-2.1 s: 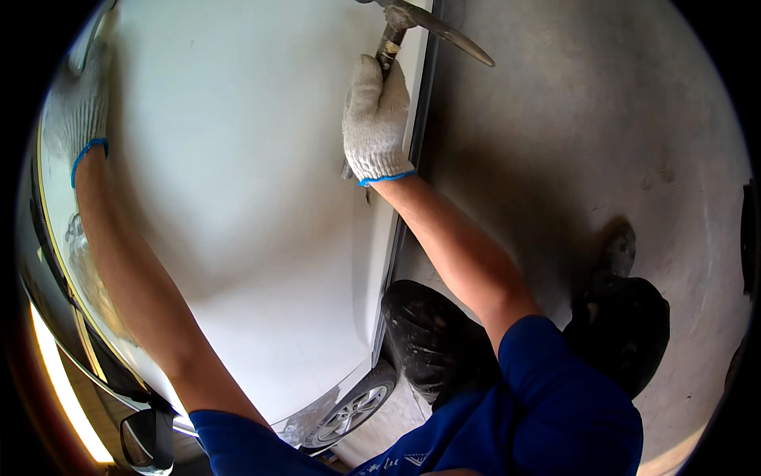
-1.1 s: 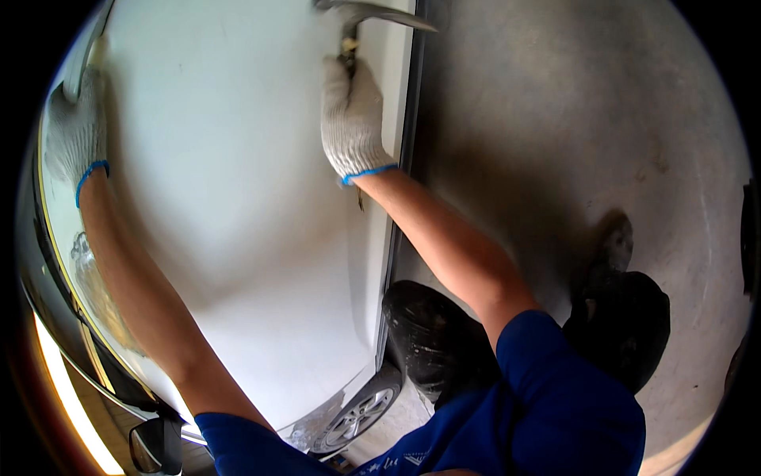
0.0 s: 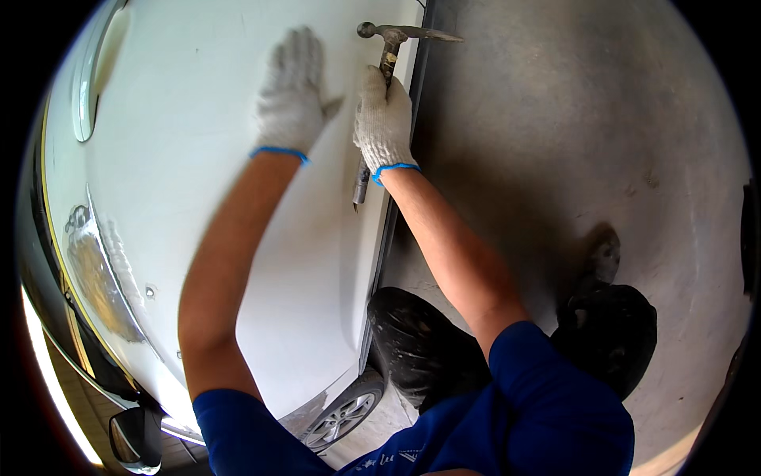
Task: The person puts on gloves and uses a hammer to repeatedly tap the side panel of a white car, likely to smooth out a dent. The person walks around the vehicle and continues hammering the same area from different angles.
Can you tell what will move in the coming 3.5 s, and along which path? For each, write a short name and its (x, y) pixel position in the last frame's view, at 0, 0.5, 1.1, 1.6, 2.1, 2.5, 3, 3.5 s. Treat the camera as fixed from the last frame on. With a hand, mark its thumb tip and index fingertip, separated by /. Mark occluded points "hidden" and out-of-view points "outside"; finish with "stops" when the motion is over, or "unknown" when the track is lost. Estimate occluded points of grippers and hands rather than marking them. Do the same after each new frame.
metal pick hammer: (388, 61) (385, 64) (371, 56) (334, 72) (332, 67) (358, 80) (353, 73) (354, 97)
left hand: (337, 97)/(317, 38) (327, 93)/(308, 37) (329, 172)/(313, 109) (332, 185)/(321, 127) (332, 183)/(329, 130) (333, 183)/(327, 132) (328, 178)/(320, 121) (333, 181)/(320, 124)
right hand: (369, 71)/(362, 96) (363, 73)/(367, 98) (347, 72)/(349, 96) (324, 91)/(336, 104) (317, 84)/(333, 96) (328, 89)/(337, 105) (335, 88)/(344, 105) (333, 112)/(345, 133)

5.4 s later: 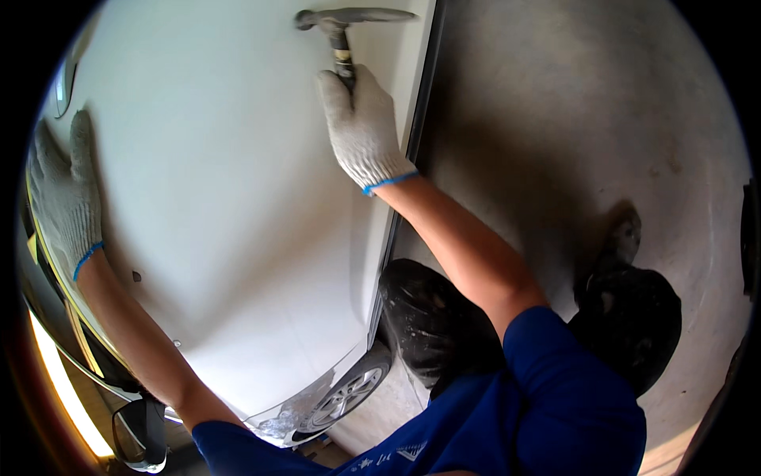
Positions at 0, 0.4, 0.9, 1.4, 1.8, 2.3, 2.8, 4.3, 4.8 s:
metal pick hammer: (342, 57) (400, 47) (368, 42) (394, 38) (370, 53) (334, 98) (323, 86) (314, 89) (404, 35)
right hand: (331, 71)/(345, 80) (346, 61)/(358, 76) (349, 59)/(362, 77) (367, 58)/(380, 79) (350, 70)/(361, 94) (322, 114)/(337, 121) (319, 101)/(333, 103) (305, 105)/(324, 113) (364, 51)/(374, 75)

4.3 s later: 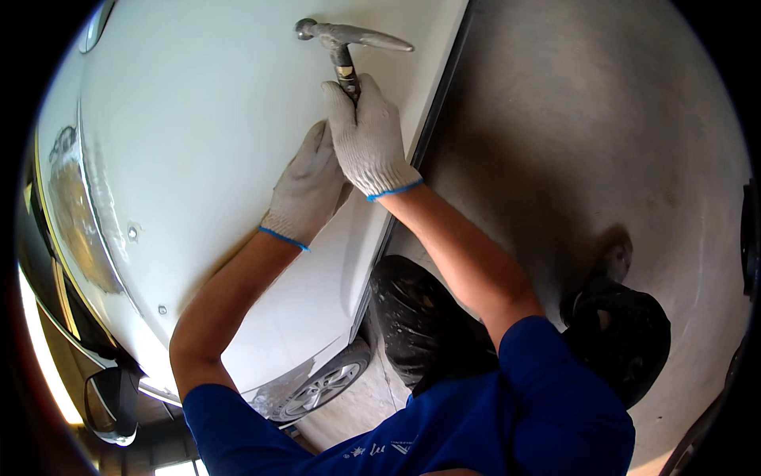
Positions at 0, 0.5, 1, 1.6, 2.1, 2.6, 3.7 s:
metal pick hammer: (345, 73) (441, 37) (452, 21) (456, 21) (428, 35) (407, 56) (361, 61)
left hand: (349, 178)/(355, 130) (344, 62)/outside (339, 21)/outside (381, 27)/outside (352, 72)/(341, 1) (342, 47)/outside (270, 31)/outside
right hand: (334, 87)/(349, 98) (402, 45)/(406, 70) (416, 30)/(419, 61) (420, 29)/(421, 58) (397, 46)/(400, 74) (377, 71)/(385, 95) (357, 75)/(368, 88)

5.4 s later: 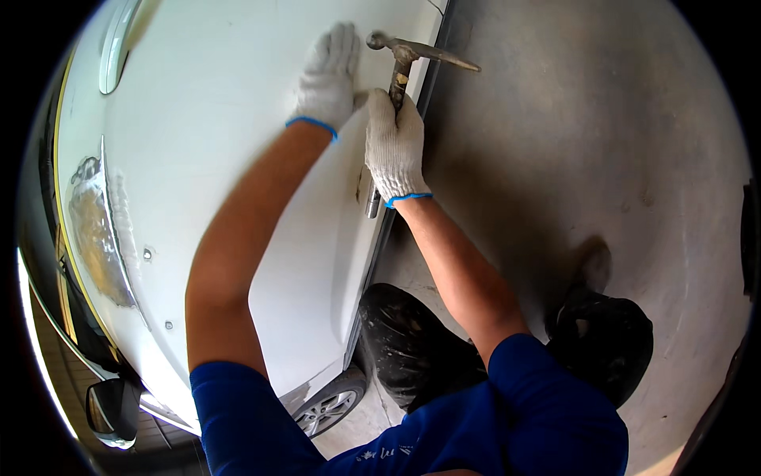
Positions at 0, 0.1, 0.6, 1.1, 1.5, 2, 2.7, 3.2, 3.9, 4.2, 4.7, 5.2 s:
metal pick hammer: (400, 80) (393, 58) (360, 50) (383, 46) (373, 41) (364, 43) (423, 42) (441, 57) (417, 82) (406, 89) stops
left hand: (359, 88)/(354, 38) (357, 126)/(355, 71) (349, 145)/(347, 89) (346, 148)/(346, 94) (350, 152)/(350, 97) (351, 153)/(352, 100) (337, 96)/(324, 41) (365, 56)/(353, 2) (329, 155)/(307, 96) (321, 168)/(304, 115) (355, 77)/(338, 47) (338, 86)/(312, 36)
right hand: (374, 90)/(371, 111) (385, 68)/(374, 88) (358, 59)/(359, 75) (361, 51)/(359, 69) (365, 48)/(364, 67) (350, 52)/(356, 70) (394, 46)/(389, 71) (417, 65)/(406, 82) (399, 80)/(403, 110) (390, 87)/(399, 118) (389, 86)/(401, 118) (382, 91)/(390, 120)

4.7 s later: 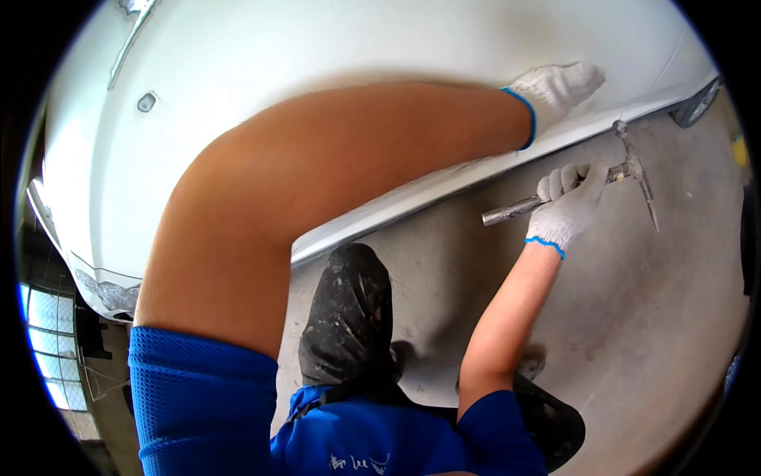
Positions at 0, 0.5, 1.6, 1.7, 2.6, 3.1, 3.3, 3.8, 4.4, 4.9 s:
metal pick hammer: (604, 177) (606, 174) (544, 171) (520, 144) (551, 168) (573, 168) (588, 171) (561, 110) (579, 111) (575, 109)
left hand: (580, 116)/(593, 85) (553, 96)/(601, 63) (436, 170)/(491, 129) (442, 170)/(492, 128) (449, 163)/(499, 127) (475, 151)/(537, 108) (556, 89)/(602, 43) (435, 166)/(487, 127) (436, 170)/(487, 134) (445, 167)/(497, 127)
right hand: (600, 159)/(584, 185) (592, 155)/(575, 175) (523, 140)/(509, 144) (509, 138)/(498, 145) (533, 146)/(520, 154) (562, 153)/(547, 166) (575, 155)/(558, 168) (554, 113)/(539, 123) (571, 110)/(554, 119) (564, 110)/(552, 120)

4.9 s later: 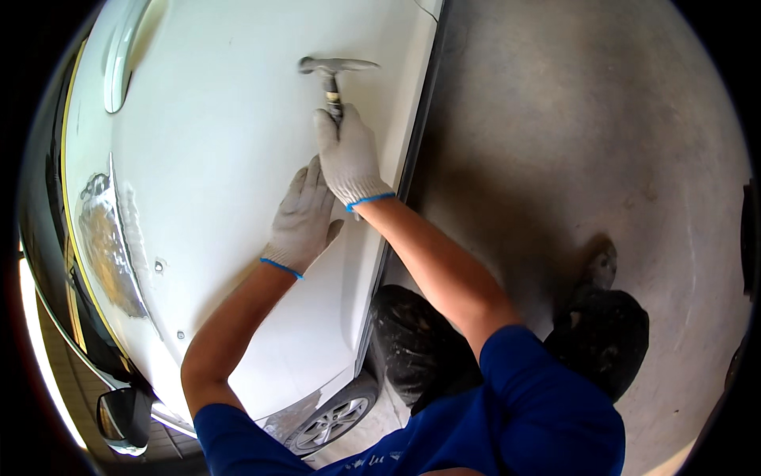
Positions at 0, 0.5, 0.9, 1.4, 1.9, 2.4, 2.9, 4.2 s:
metal pick hammer: (333, 98) (405, 88) (421, 91) (412, 83) (388, 116) (529, 99) (531, 238) (667, 430)
left hand: (335, 218)/(328, 164) (351, 154)/(342, 96) (372, 96)/(363, 43) (322, 172)/(294, 114) (365, 230)/(361, 195) (315, 331)/(300, 323) (322, 316)/(313, 314) (264, 230)/(308, 185)
right hand: (323, 114)/(335, 122) (380, 94)/(379, 112) (395, 95)/(398, 114) (386, 94)/(394, 128) (375, 113)/(381, 142) (474, 74)/(502, 81) (525, 256)/(537, 238) (656, 437)/(656, 442)

